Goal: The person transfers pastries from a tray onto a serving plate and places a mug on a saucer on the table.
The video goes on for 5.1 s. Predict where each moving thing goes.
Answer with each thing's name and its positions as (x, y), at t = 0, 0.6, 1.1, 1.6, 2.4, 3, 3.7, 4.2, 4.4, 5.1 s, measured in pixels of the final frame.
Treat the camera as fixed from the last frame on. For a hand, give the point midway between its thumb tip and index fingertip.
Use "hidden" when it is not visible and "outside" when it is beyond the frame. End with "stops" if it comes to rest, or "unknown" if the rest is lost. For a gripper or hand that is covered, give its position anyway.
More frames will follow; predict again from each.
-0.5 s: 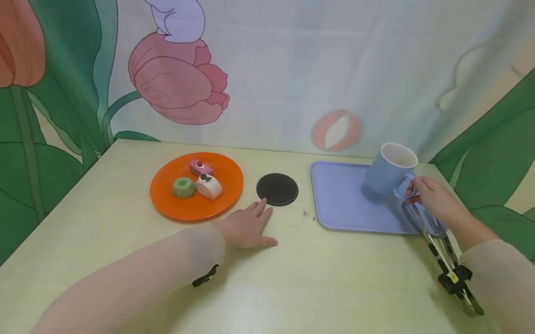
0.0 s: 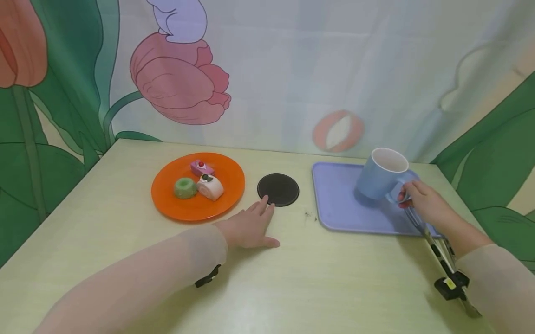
light blue mug: (382, 174) (371, 177) (362, 176) (350, 173) (334, 172) (318, 172) (305, 173) (297, 174) (293, 174) (283, 176)
right hand: (392, 187) (383, 188) (373, 186) (362, 184) (347, 182) (333, 182) (320, 182) (312, 183) (309, 183) (299, 183)

